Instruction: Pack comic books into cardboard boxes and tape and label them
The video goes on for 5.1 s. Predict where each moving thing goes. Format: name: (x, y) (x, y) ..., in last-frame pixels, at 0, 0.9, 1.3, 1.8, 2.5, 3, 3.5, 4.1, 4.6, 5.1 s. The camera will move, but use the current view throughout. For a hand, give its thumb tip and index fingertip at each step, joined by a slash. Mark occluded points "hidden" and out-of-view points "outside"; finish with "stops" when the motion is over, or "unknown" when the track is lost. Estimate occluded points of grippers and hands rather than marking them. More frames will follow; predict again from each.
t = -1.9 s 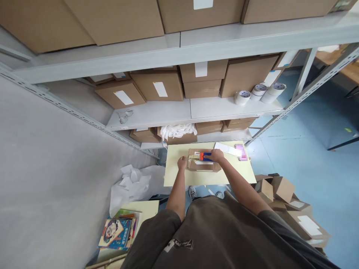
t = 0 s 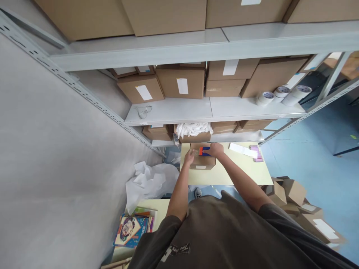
small cardboard box: (203, 158) (235, 157) (220, 154) (211, 158) (231, 160) (219, 159) (206, 157) (217, 156) stops
orange and blue tape dispenser: (205, 152) (271, 160) (234, 151) (210, 152) (265, 163) (244, 155) (207, 149) (243, 155) (232, 157) (240, 162)
left hand: (194, 149)/(195, 150) (226, 148)/(225, 150) (210, 145)/(208, 148) (199, 149)/(196, 149) (219, 151)/(216, 152) unknown
right hand: (203, 152)/(211, 149) (274, 158)/(282, 161) (237, 151)/(243, 153) (214, 152)/(217, 152) (266, 162)/(274, 165) (249, 153)/(256, 157) (207, 148)/(213, 149) (245, 155)/(252, 157) (236, 157)/(240, 155) (241, 168)/(240, 164)

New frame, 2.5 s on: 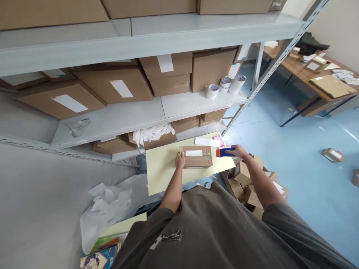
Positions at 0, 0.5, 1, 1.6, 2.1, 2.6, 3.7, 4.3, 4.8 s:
small cardboard box: (196, 157) (184, 159) (171, 160) (182, 156) (180, 157) (180, 156) (181, 151) stops
orange and blue tape dispenser: (225, 152) (205, 149) (169, 152) (204, 150) (197, 153) (207, 155) stops
right hand: (223, 151)/(230, 153) (205, 149)/(213, 151) (164, 154)/(172, 153) (202, 151)/(209, 151) (197, 154)/(201, 151) (206, 162)/(205, 158) (190, 167)/(189, 157) (213, 150)/(213, 145) (211, 148)/(210, 145)

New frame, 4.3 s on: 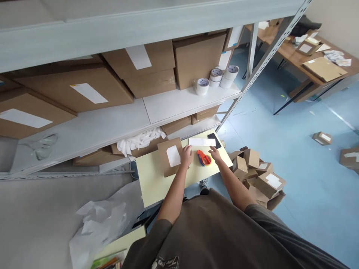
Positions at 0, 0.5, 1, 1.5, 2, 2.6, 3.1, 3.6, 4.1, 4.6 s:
white shipping label: (209, 142) (209, 142) (209, 142) (203, 138) (199, 140) (202, 137) (200, 136) (172, 142) (175, 143) (176, 144)
left hand: (190, 151)/(192, 146) (197, 151)/(197, 144) (195, 151)/(194, 146) (195, 152)/(195, 146) (196, 141)/(197, 138) (199, 137)/(196, 139) (198, 133)/(197, 136) (178, 148)/(177, 149) (180, 149)/(179, 149) (181, 151)/(180, 150)
right hand: (209, 152)/(208, 146) (207, 148)/(205, 145) (214, 146)/(212, 144) (205, 139)/(206, 140) (203, 138)/(207, 140) (207, 134)/(210, 138) (201, 137)/(204, 137) (189, 149)/(188, 150) stops

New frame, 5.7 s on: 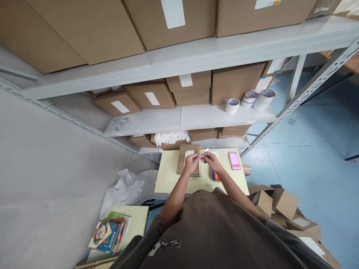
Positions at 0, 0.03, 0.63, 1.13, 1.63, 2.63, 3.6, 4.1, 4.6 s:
small cardboard box: (187, 158) (187, 158) (187, 158) (187, 158) (187, 158) (187, 158) (189, 159) (178, 158) (171, 158)
white shipping label: (202, 155) (202, 155) (195, 157) (148, 154) (144, 160) (185, 158) (190, 159) (171, 158) hidden
white label backing paper: hidden hidden hidden (179, 153) (162, 142) hidden hidden hidden hidden
left hand: (201, 155)/(201, 156) (201, 154)/(201, 156) (196, 158)/(197, 160) (143, 155)/(147, 158) (143, 161)/(146, 162) (182, 161)/(181, 165) (188, 163)/(185, 154) (168, 157)/(169, 154) (166, 166)/(165, 159)
right hand: (202, 156)/(202, 158) (202, 156)/(203, 158) (195, 158)/(198, 160) (180, 153)/(185, 152) (160, 137)/(164, 138) (186, 162)/(190, 162) (192, 166)/(197, 162) (182, 165)/(187, 161) (174, 164)/(177, 162)

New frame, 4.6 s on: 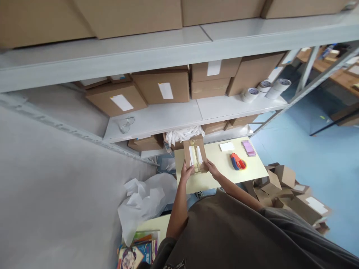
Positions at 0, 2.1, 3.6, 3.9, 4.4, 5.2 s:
orange and blue tape dispenser: (238, 162) (238, 162) (238, 159) (239, 161) (237, 148) (237, 135)
left hand: (194, 164)/(187, 157) (283, 163)/(276, 153) (230, 168)/(227, 166) (230, 167)/(228, 165) (226, 148)/(224, 144) (230, 133)/(228, 134)
right hand: (204, 160)/(202, 158) (320, 174)/(320, 166) (234, 165)/(235, 163) (236, 165)/(236, 163) (241, 154)/(238, 148) (234, 141)/(233, 134)

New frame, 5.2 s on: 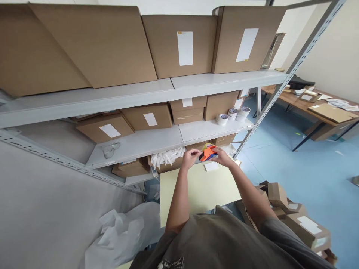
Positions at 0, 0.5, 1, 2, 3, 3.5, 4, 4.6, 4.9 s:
orange and blue tape dispenser: (208, 153) (215, 144) (214, 137) (213, 127) stops
blue comic book with cartoon cover: outside outside outside outside outside outside outside outside (128, 251)
left hand: (201, 152)/(201, 153) (205, 143)/(199, 138) (201, 151)/(193, 145) (190, 194)/(185, 186) outside unknown
right hand: (207, 159)/(208, 152) (216, 148)/(215, 141) unknown

